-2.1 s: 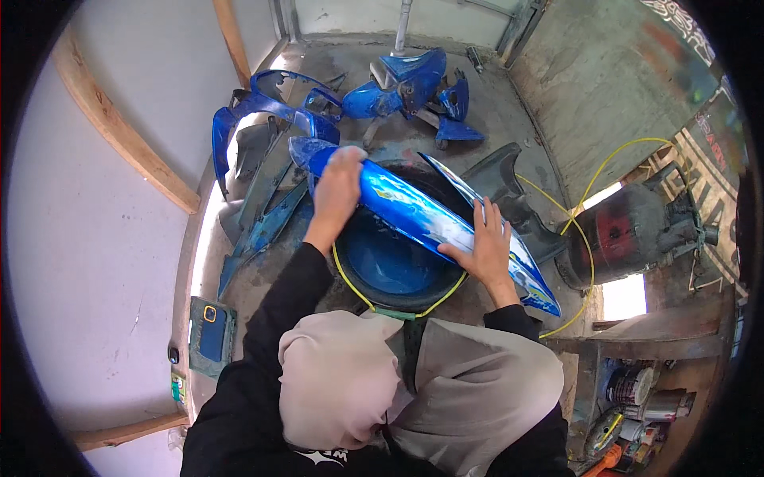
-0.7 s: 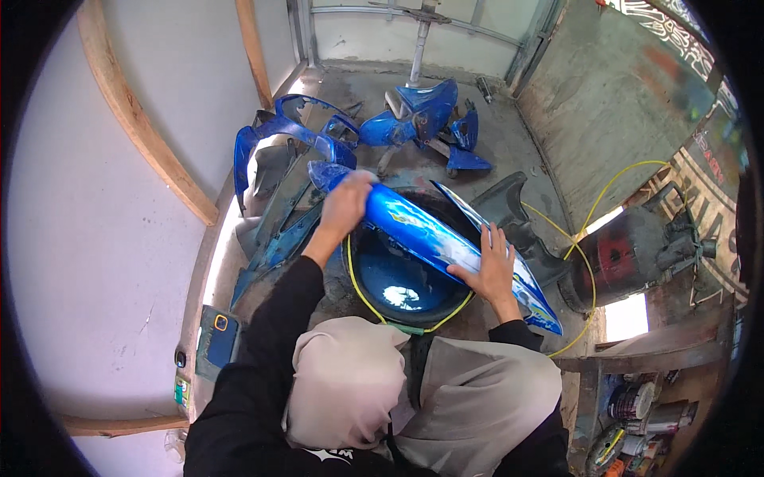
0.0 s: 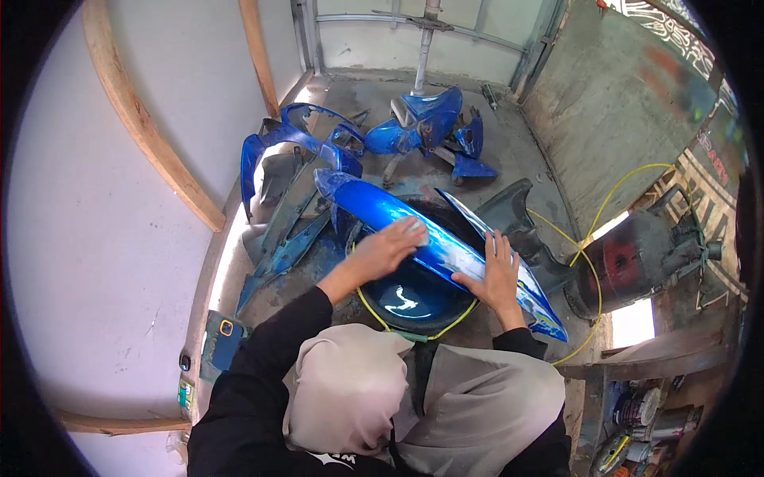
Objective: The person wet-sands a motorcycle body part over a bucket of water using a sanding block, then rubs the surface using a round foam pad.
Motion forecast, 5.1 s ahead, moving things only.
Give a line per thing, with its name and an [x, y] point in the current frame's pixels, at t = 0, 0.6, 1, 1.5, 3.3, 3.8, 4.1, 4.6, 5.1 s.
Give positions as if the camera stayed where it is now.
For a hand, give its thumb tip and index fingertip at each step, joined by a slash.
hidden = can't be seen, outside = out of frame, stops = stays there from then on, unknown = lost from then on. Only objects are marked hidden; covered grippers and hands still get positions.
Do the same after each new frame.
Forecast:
blue motorcycle side panel with white graphics: [444, 252] [423, 246] [427, 247] [433, 247] [438, 249] [440, 249] [441, 248] [437, 249] [445, 249]
round grey and reddish-brown sanding pad: [417, 233] [302, 174] [324, 173] [340, 184] [389, 227] [366, 213] [427, 261] [407, 249] [399, 247]
left hand: [404, 233]/[412, 221] [327, 178]/[332, 173] [339, 176]/[343, 174] [357, 193]/[359, 188] [393, 243]/[398, 227] [379, 229]/[381, 214] [418, 269]/[424, 252] [407, 258]/[409, 240] [395, 239]/[398, 234]

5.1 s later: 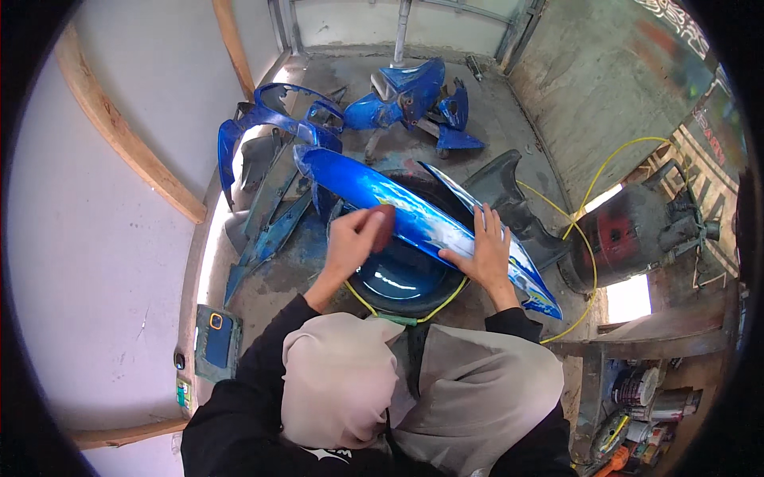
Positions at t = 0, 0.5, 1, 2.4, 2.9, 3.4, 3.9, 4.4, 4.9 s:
round grey and reddish-brown sanding pad: [381, 227] [365, 231] [330, 209] [408, 238] [379, 218] [354, 197] [375, 199] [378, 205] [374, 206]
left hand: [376, 218]/[379, 213] [354, 204]/[374, 204] [315, 189]/[338, 187] [392, 239]/[410, 229] [374, 222]/[390, 215] [363, 209]/[364, 195] [378, 214]/[382, 200] [373, 216]/[383, 197] [369, 220]/[380, 201]

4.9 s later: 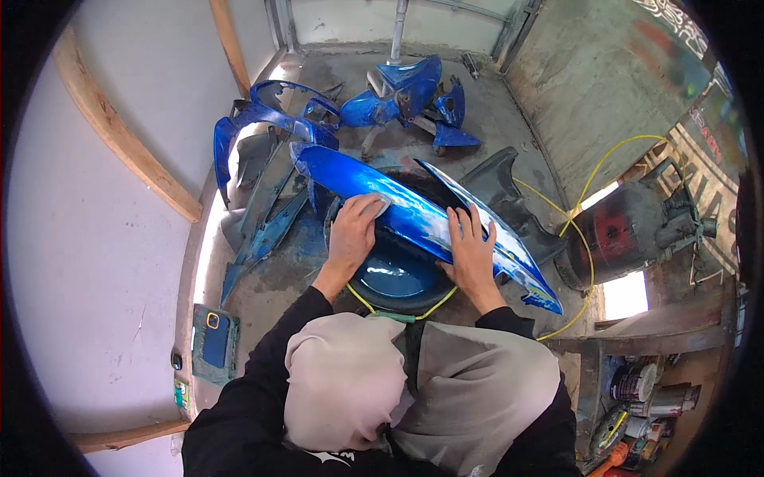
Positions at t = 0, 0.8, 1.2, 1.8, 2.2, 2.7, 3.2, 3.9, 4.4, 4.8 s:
blue motorcycle side panel with white graphics: [427, 221] [429, 230] [430, 231] [425, 231] [422, 231] [418, 226] [428, 222] [427, 223] [436, 232] [436, 233]
round grey and reddish-brown sanding pad: [377, 204] [371, 221] [395, 233] [343, 204] [343, 202] [339, 137] [402, 230] [400, 225] [407, 239] [390, 228]
left hand: [372, 218]/[383, 199] [370, 236]/[382, 221] [389, 246]/[401, 233] [358, 225]/[369, 211] [345, 213]/[360, 202] [336, 145]/[350, 147] [397, 236]/[403, 229] [404, 235]/[408, 233] [405, 247]/[415, 241] [393, 242]/[400, 235]
right hand: [437, 262]/[452, 208] [441, 262]/[445, 206] [441, 263]/[444, 207] [438, 264]/[441, 206] [436, 260]/[440, 204] [432, 255]/[437, 201] [444, 259]/[444, 200] [448, 258]/[444, 198] [456, 271]/[453, 210] [455, 272]/[451, 211]

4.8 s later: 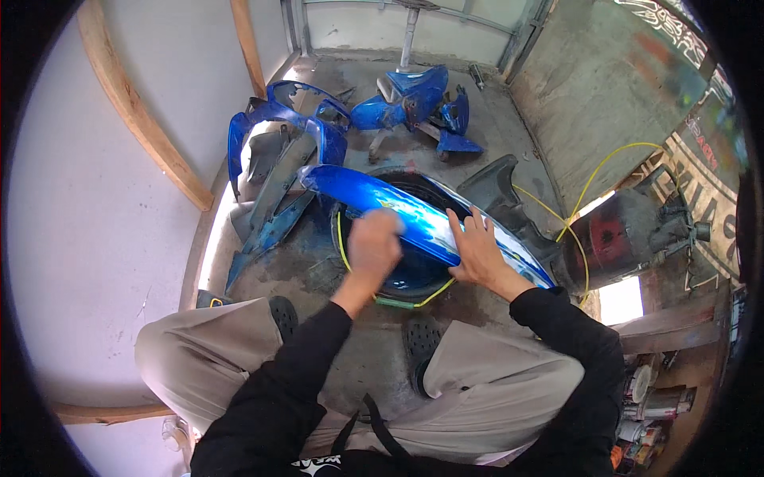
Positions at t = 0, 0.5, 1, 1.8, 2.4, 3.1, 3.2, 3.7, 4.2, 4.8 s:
round grey and reddish-brown sanding pad: [392, 221] [414, 232] [425, 246] [382, 221] [434, 251] [382, 210] [411, 225] [376, 196] [348, 180] [394, 197]
left hand: [394, 234]/[401, 227] [407, 246]/[421, 232] [421, 261]/[433, 249] [391, 240]/[399, 230] [425, 260]/[438, 250] [388, 226]/[395, 201] [412, 242]/[422, 218] [383, 212]/[388, 191] [364, 187]/[368, 174] [391, 212]/[395, 193]
right hand: [452, 267]/[450, 208] [453, 266]/[451, 208] [452, 268]/[450, 209] [453, 268]/[451, 207] [454, 269]/[452, 211] [463, 277]/[468, 222] [454, 269]/[461, 218] [448, 258]/[452, 213] stops

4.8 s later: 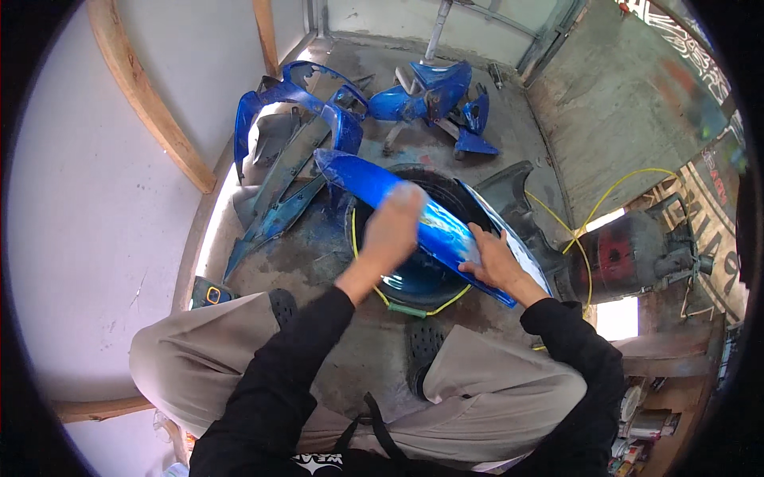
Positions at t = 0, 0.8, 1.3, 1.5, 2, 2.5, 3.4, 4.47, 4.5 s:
round grey and reddish-brown sanding pad: [409, 197] [353, 170] [362, 176] [376, 186] [369, 176] [355, 170] [429, 205] [410, 208] [389, 188]
left hand: [404, 212]/[411, 192] [366, 180]/[359, 167] [370, 186]/[367, 172] [389, 201]/[386, 181] [381, 191]/[385, 172] [372, 179]/[373, 166] [423, 220]/[432, 202] [407, 233]/[417, 216] [390, 212]/[396, 195]

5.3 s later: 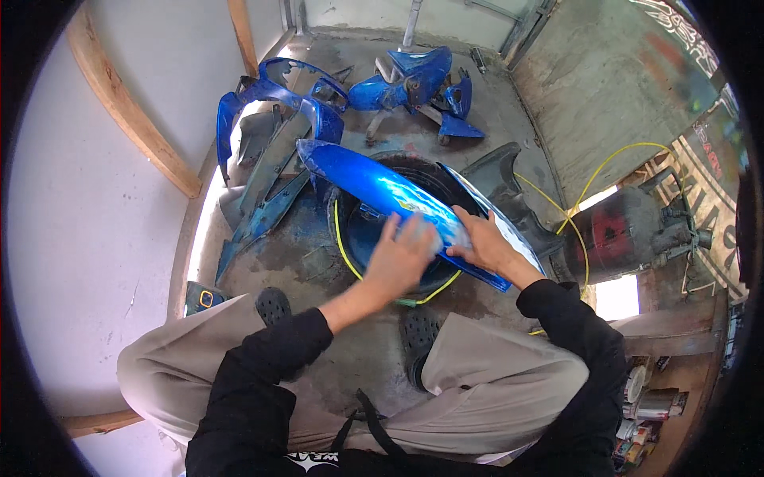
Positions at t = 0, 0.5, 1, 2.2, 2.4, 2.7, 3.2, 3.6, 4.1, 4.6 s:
round grey and reddish-brown sanding pad: [425, 235] [425, 236] [364, 184] [321, 167] [403, 212] [374, 189] [381, 200] [404, 217] [387, 206] [425, 227]
left hand: [421, 249]/[428, 227] [418, 246]/[422, 223] [370, 198]/[371, 179] [334, 174]/[338, 159] [395, 225]/[395, 198] [377, 209]/[375, 181] [382, 215]/[389, 192] [398, 232]/[406, 212] [386, 207]/[390, 193] [414, 240]/[428, 215]

